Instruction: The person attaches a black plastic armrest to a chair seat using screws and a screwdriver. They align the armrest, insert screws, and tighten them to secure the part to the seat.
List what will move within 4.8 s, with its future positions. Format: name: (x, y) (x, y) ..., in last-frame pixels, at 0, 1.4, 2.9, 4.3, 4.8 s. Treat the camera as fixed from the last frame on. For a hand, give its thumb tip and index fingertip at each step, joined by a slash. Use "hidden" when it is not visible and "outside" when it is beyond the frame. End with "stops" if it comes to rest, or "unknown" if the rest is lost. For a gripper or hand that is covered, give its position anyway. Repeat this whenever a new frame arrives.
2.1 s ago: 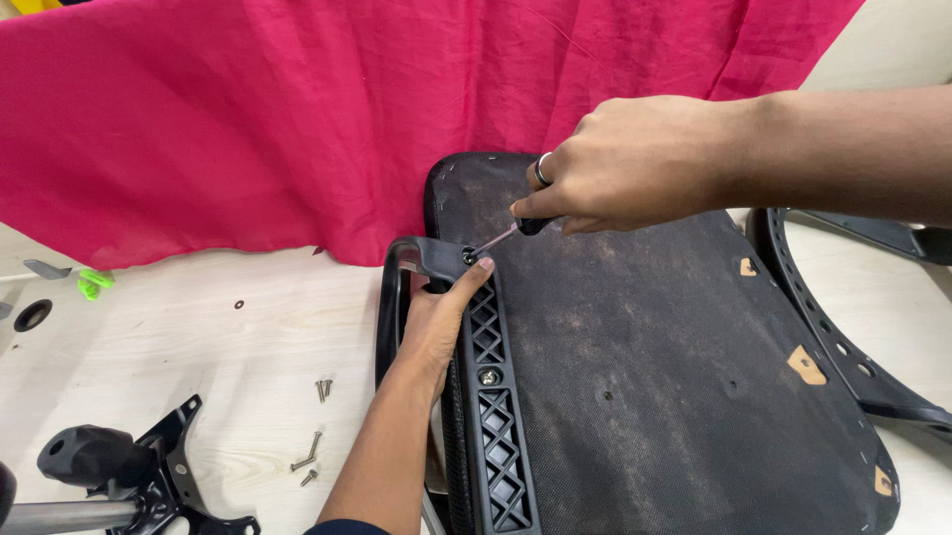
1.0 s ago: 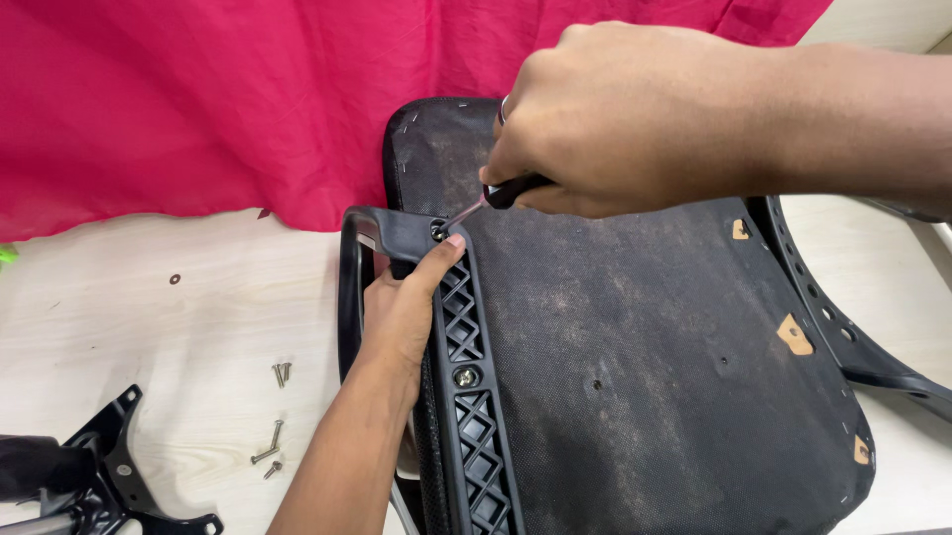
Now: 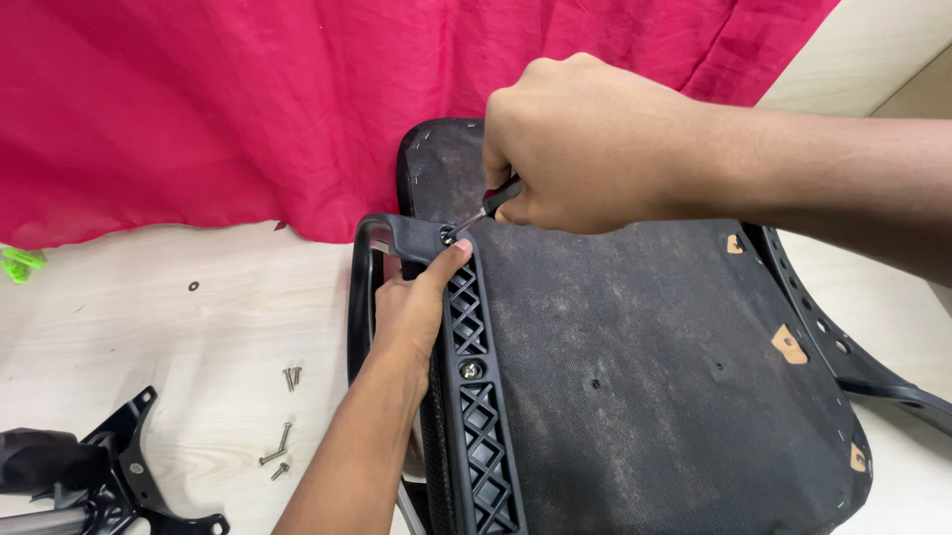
black-handled screwdriver: (497, 199) (546, 244) (648, 419) (669, 459) (669, 467)
black plastic armrest with lattice bracket: (451, 372) (447, 375) (445, 408) (437, 413) (430, 428)
left hand: (467, 247)/(454, 267) (484, 353)/(441, 365) (451, 438)/(459, 407) outside/(430, 447) outside/(439, 453)
right hand: (515, 198)/(509, 178) (550, 271)/(545, 222) (689, 456)/(649, 402) (732, 501)/(683, 442) (732, 517)/(695, 453)

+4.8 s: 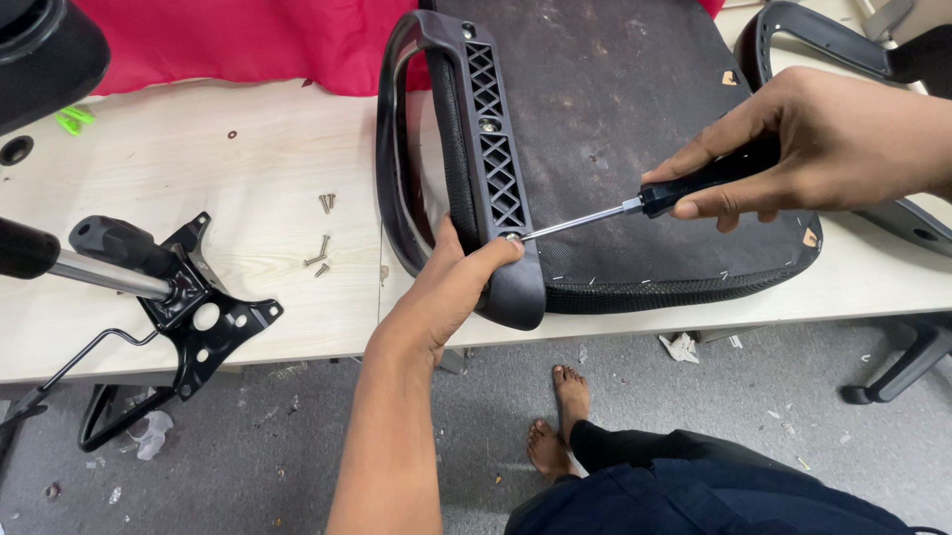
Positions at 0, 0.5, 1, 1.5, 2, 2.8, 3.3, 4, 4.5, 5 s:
black-handled screwdriver: (654, 199) (655, 193) (653, 194) (653, 195) (650, 199) (645, 186) (628, 178) (586, 176) (562, 191) (551, 156)
black plastic armrest with lattice bracket: (467, 160) (469, 160) (467, 163) (466, 164) (464, 163) (465, 159) (461, 165) (460, 170) stops
silver screw: (512, 238) (512, 238) (512, 238) (512, 238) (512, 238) (515, 241) (508, 247) (495, 273) (488, 285) (508, 265)
left hand: (517, 250)/(470, 216) (517, 255)/(459, 213) (517, 253)/(452, 215) (515, 249)/(467, 214) (512, 249)/(473, 215) (511, 244)/(482, 216) (508, 245)/(485, 221) (504, 241)/(484, 228) (500, 250)/(486, 247) (500, 230)/(461, 225)
right hand: (700, 216)/(675, 192) (696, 215)/(673, 187) (701, 206)/(675, 179) (699, 210)/(674, 187) (690, 217)/(670, 194) (684, 201)/(681, 176) (660, 185)/(648, 147) (668, 75)/(640, 41) (606, 129)/(616, 64) (564, 101)/outside

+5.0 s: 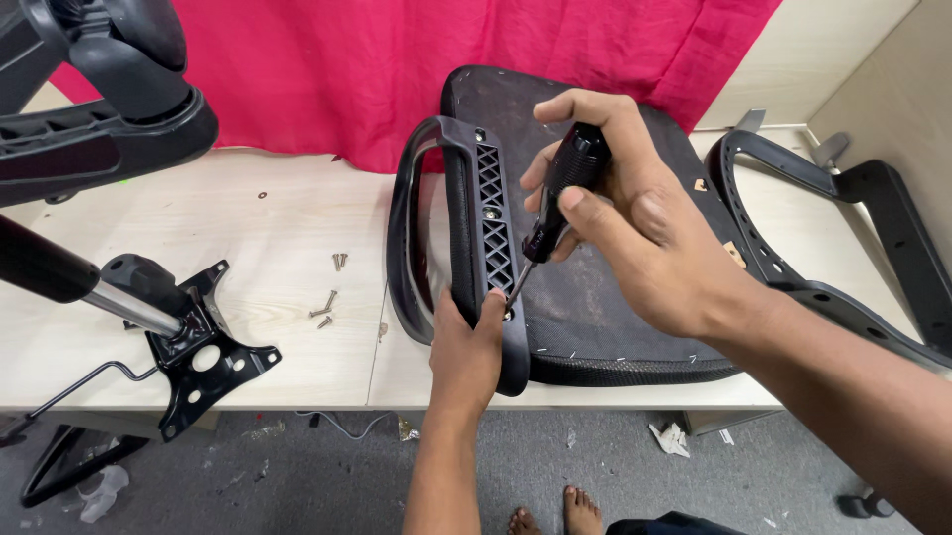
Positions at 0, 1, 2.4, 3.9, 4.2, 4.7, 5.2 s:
black-handled screwdriver: (547, 229) (606, 246) (578, 254) (539, 276) (549, 282) (567, 271) (572, 264)
silver screw: (507, 312) (539, 315) (506, 325) (489, 331) stops
left hand: (498, 288)/(464, 283) (505, 278)/(470, 294) (510, 268)/(471, 294) stops
right hand: (558, 191)/(549, 120) (632, 214)/(612, 150) (622, 223)/(630, 136) (585, 259)/(580, 188) (615, 275)/(614, 197) (660, 241)/(658, 157) (661, 224)/(654, 149)

